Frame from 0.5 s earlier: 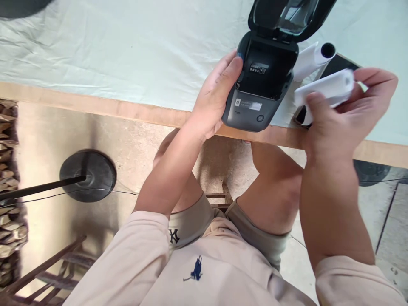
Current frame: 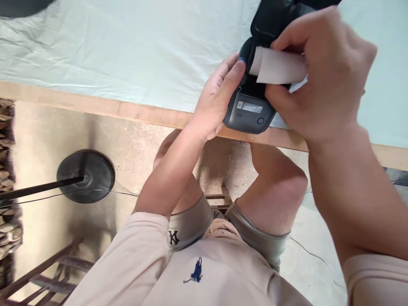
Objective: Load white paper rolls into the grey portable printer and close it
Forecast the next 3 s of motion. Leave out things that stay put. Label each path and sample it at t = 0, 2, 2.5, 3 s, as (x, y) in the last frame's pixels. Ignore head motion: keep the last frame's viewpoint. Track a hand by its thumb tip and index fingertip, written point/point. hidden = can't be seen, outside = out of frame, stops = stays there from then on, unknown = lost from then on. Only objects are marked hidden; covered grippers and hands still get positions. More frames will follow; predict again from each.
grey portable printer: (256, 89) (259, 84) (265, 89) (262, 81)
white paper roll with narrow core: (279, 66) (252, 105) (271, 89) hidden
left hand: (242, 63)/(264, 52) (230, 61)/(254, 67) (252, 68)/(273, 48) (241, 60)/(265, 66)

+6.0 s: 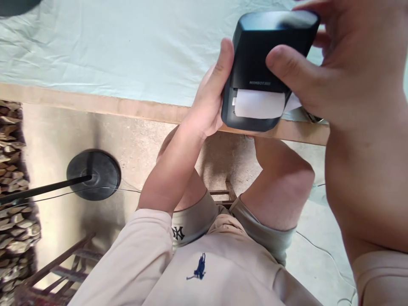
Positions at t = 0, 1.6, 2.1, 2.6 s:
white paper roll with wide core: (259, 103) (340, 28) (316, 44) hidden
white paper roll with narrow core: (293, 103) (293, 103) (296, 86) hidden
left hand: (228, 44)/(270, 45) (243, 44)/(270, 46) (241, 44)/(269, 36) (252, 51)/(272, 51)
right hand: (282, 62)/outside (325, 51)/(341, 7) (278, 96)/(288, 77) (309, 64)/outside

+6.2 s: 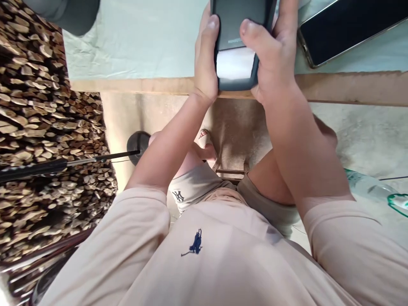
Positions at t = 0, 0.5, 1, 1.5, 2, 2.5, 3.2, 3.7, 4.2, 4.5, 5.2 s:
grey portable printer: (239, 43) (238, 27) (239, 20) outside outside (214, 3) (223, 3) (223, 9) (211, 9) (207, 8) (208, 6)
white paper roll with narrow core: (235, 64) (229, 62) (235, 52) (226, 32) (223, 23) outside outside outside hidden outside (243, 20)
right hand: (250, 28)/outside (236, 38)/outside (247, 15)/outside outside outside outside (233, 4)/outside (236, 15)/outside unknown

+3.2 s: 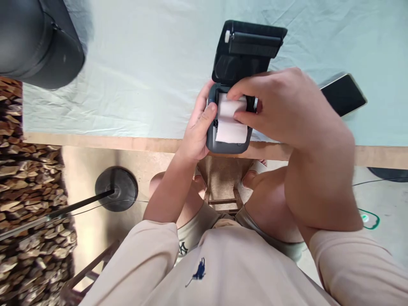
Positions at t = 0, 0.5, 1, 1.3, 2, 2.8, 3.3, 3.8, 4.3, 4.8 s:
grey portable printer: (233, 110) (231, 112) (220, 108) (217, 107) (220, 110) (226, 116) (220, 113) (229, 120) (221, 125) (220, 118)
white paper roll with wide core: (287, 83) (287, 83) (287, 83) (286, 85) (285, 87) (233, 106) (218, 122) (234, 125) (221, 146) (221, 136)
white paper roll with narrow core: (231, 113) (234, 115) (313, 37) (288, 81) (263, 134) stops
left hand: (212, 100)/(219, 78) (216, 103)/(221, 79) (195, 95)/(205, 80) (193, 97)/(206, 81) (194, 98)/(206, 79) (205, 106)/(214, 77) (199, 102)/(208, 85) (229, 138)/(213, 82) (210, 117)/(217, 90) (210, 112)/(213, 83)
right hand: (240, 111)/(232, 100) (242, 116)/(237, 99) (311, 39)/(316, 15) (279, 103)/(295, 59) (280, 87)/(294, 68) (240, 117)/(230, 91) (231, 129)/(222, 111) (275, 72)/(283, 17) (218, 135)/(217, 93) (241, 108)/(241, 76)

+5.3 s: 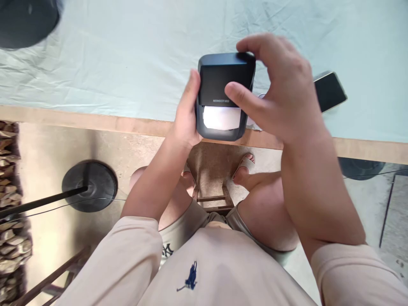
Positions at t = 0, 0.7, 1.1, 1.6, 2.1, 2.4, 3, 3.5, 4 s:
grey portable printer: (224, 95) (224, 89) (233, 97) (234, 99) (233, 98) (234, 100) (233, 94) (228, 90) (228, 97)
white paper roll with wide core: (221, 117) (221, 111) (236, 96) (248, 86) (314, 54) (282, 83) stops
white paper roll with narrow core: (252, 123) (252, 123) (252, 123) (252, 123) (252, 123) (252, 123) (263, 106) (260, 100) (287, 100)
left hand: (198, 69)/(231, 64) (196, 70)/(220, 70) (219, 76)/(228, 65) (221, 76)/(233, 71) (216, 77)/(226, 79) (217, 78)/(226, 86) (214, 73)/(228, 82) (206, 74)/(228, 72) (212, 77)/(226, 73)
right hand: (233, 93)/(237, 54) (231, 100)/(229, 46) (247, 81)/(248, 82) (268, 87)/(252, 54) (294, 69)/(300, 48) (277, 95)/(281, 64) (262, 121)/(256, 90) (257, 114)/(259, 84) (277, 109)/(302, 57)

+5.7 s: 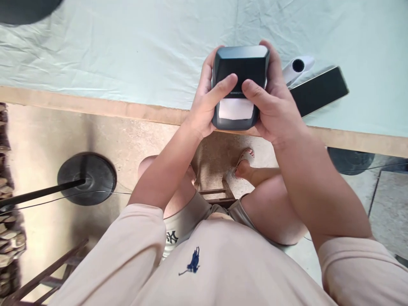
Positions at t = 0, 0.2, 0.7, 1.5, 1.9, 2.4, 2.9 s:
grey portable printer: (238, 87) (242, 88) (246, 84) (245, 101) (244, 90) (244, 81) (246, 83)
white paper roll with narrow core: (236, 109) (239, 108) (240, 101) (269, 80) (306, 74) (276, 92) (276, 92)
left hand: (218, 83)/(217, 67) (225, 69)/(231, 43) (219, 68)/(232, 41) (233, 80)/(249, 54) (231, 70)/(245, 50) (228, 62)/(233, 39) (231, 62)/(235, 36)
right hand: (245, 83)/(266, 43) (254, 82)/(267, 46) (262, 89)/(283, 37) (287, 88)/(283, 62) (299, 85)/(307, 65) (313, 74)/(321, 45) unknown

